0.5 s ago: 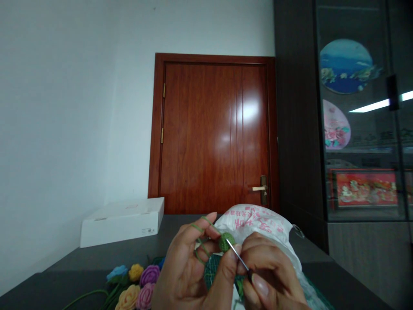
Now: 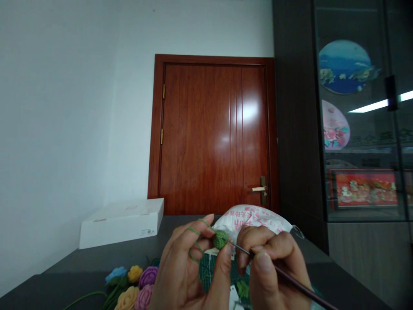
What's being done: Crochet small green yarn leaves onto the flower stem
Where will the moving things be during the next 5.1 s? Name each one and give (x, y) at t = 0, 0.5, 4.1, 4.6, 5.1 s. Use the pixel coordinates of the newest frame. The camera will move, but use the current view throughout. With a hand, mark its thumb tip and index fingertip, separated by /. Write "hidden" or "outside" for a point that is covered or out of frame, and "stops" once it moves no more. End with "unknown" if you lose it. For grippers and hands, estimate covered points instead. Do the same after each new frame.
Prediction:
dark-handled crochet hook: (281, 273) (285, 273) (256, 255) (259, 262) (278, 269)
small green crochet piece with yarn: (223, 240) (221, 238) (231, 236) hidden hidden
right hand: (261, 254)/(261, 266) (252, 248)/(258, 267) (256, 275)/(255, 268) (260, 271)/(259, 266) (275, 273)/(278, 263)

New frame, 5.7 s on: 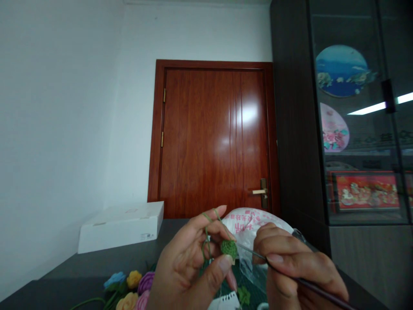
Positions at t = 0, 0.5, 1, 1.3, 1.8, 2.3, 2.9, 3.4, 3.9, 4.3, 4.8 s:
dark-handled crochet hook: (290, 276) (284, 230) (255, 225) (260, 227) (269, 225) (257, 224) (262, 228) (257, 226) (256, 226) (258, 229) (259, 224)
small green crochet piece with yarn: (228, 250) (228, 249) (227, 235) (222, 232) (228, 251) (232, 242) (224, 236) (234, 244) stops
left hand: (233, 253)/(225, 213) (227, 248)/(233, 228) (229, 231)/(239, 221) (235, 235)/(236, 218) (228, 237)/(246, 218) (235, 234)/(245, 227) (239, 239)/(238, 223) (239, 248)/(233, 225) (239, 242)/(232, 222) (238, 242)/(230, 220) (236, 234)/(231, 221)
right hand: (279, 280)/(276, 270) (273, 224)/(265, 237) (249, 215)/(242, 229) (250, 218)/(246, 236) (266, 223)/(258, 230) (256, 212)/(255, 236) (242, 225)/(243, 229) (244, 222)/(243, 228) (246, 221)/(246, 226) (247, 223)/(247, 229) (247, 219)/(247, 226)

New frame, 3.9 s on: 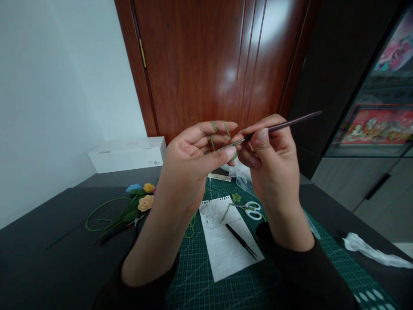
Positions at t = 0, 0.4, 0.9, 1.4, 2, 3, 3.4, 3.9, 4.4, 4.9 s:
dark-handled crochet hook: (271, 129) (276, 130) (278, 126) (290, 131) (321, 121) (316, 116) (309, 196) (286, 118) (292, 202) (291, 120)
small green crochet piece with yarn: (233, 156) (232, 155) (234, 153) (233, 143) (244, 152) (242, 156) (261, 159) (248, 161) (249, 166) (243, 170)
left hand: (242, 151)/(235, 128) (241, 150)/(232, 124) (239, 142)/(235, 124) (244, 147)/(224, 110) (253, 149)/(250, 107) (250, 148)/(265, 116) (275, 153)/(266, 128) (256, 156)/(256, 136) (263, 159)/(246, 107) (253, 160)/(255, 104)
right hand: (259, 122)/(254, 133) (259, 124)/(256, 135) (260, 120)/(257, 133) (243, 131)/(252, 135) (306, 122)/(290, 130) (315, 107)/(299, 129) (265, 158)/(271, 159) (294, 100)/(282, 137) (257, 154)/(264, 155) (300, 105)/(284, 137)

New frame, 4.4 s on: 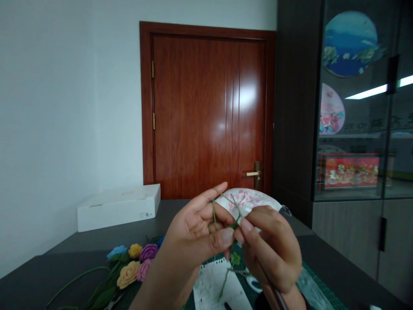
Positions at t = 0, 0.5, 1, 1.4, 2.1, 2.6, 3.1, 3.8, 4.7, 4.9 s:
dark-handled crochet hook: (261, 267) (255, 201) (283, 213) (275, 233) (270, 210) (285, 204) (272, 263) (273, 259) (266, 267) (292, 253)
small green crochet piece with yarn: (234, 235) (227, 241) (227, 247) (232, 236) (236, 246) (218, 254) (240, 244) (235, 238) (238, 240) (238, 264)
left hand: (240, 231)/(229, 185) (230, 236)/(234, 187) (230, 234)/(247, 197) (242, 238)/(231, 184) (242, 245)/(237, 189) (222, 242)/(246, 203) (249, 248)/(242, 196) (247, 242)/(232, 188) (250, 243)/(234, 189) (246, 265)/(249, 205)
right hand: (238, 224)/(239, 229) (257, 193)/(253, 211) (274, 212)/(266, 217) (244, 213)/(247, 218) (250, 205)/(255, 215) (278, 200)/(272, 214) (246, 226)/(244, 228) (240, 217)/(243, 222) (242, 217)/(243, 221) (255, 222)/(255, 225)

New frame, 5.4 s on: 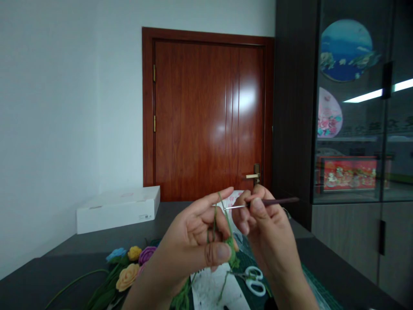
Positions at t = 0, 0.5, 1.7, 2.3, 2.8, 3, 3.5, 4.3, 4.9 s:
dark-handled crochet hook: (258, 204) (286, 210) (255, 198) (267, 195) (254, 213) (252, 216) (256, 201) (253, 233) (252, 193)
small green crochet piece with yarn: (230, 251) (223, 260) (232, 243) (213, 234) (230, 226) (230, 225) (224, 229) (231, 233) (216, 240)
left hand: (234, 255)/(235, 193) (227, 258)/(243, 205) (237, 249)/(234, 191) (217, 230)/(238, 198) (239, 231)/(227, 188) (241, 230)/(224, 186) (233, 233)/(224, 186) (239, 238)/(230, 188) (222, 241)/(236, 196)
right hand: (251, 199)/(253, 213) (271, 206)/(267, 213) (249, 192)/(253, 205) (257, 191)/(253, 202) (229, 198)/(234, 204) (233, 201)/(234, 205) (241, 198)/(239, 203) (234, 207)/(231, 208) (252, 186)/(252, 200)

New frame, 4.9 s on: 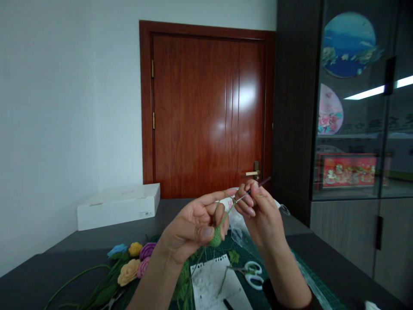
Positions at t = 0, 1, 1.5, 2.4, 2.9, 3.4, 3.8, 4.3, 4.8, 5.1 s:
dark-handled crochet hook: (252, 190) (251, 189) (255, 213) (241, 191) (255, 226) (266, 197) (254, 204) (263, 196) (256, 206) (269, 221)
small green crochet piece with yarn: (215, 237) (220, 237) (233, 249) (223, 230) (220, 235) (205, 243) (226, 237) (217, 245) (227, 239) (231, 256)
left hand: (220, 238)/(235, 193) (224, 239)/(234, 189) (240, 248)/(240, 192) (236, 214)/(228, 186) (235, 215)/(219, 184) (229, 228)/(235, 192) (236, 222)/(224, 184) (235, 229)/(234, 193) (237, 223)/(222, 183) (240, 236)/(237, 194)
right hand: (251, 183)/(251, 197) (248, 182)/(248, 198) (241, 202)/(240, 205) (241, 183)/(240, 196) (230, 203)/(232, 206) (259, 193)/(255, 202) (232, 196)/(238, 204) (253, 192)/(250, 200) (230, 198)/(236, 203) (240, 205)/(241, 208)

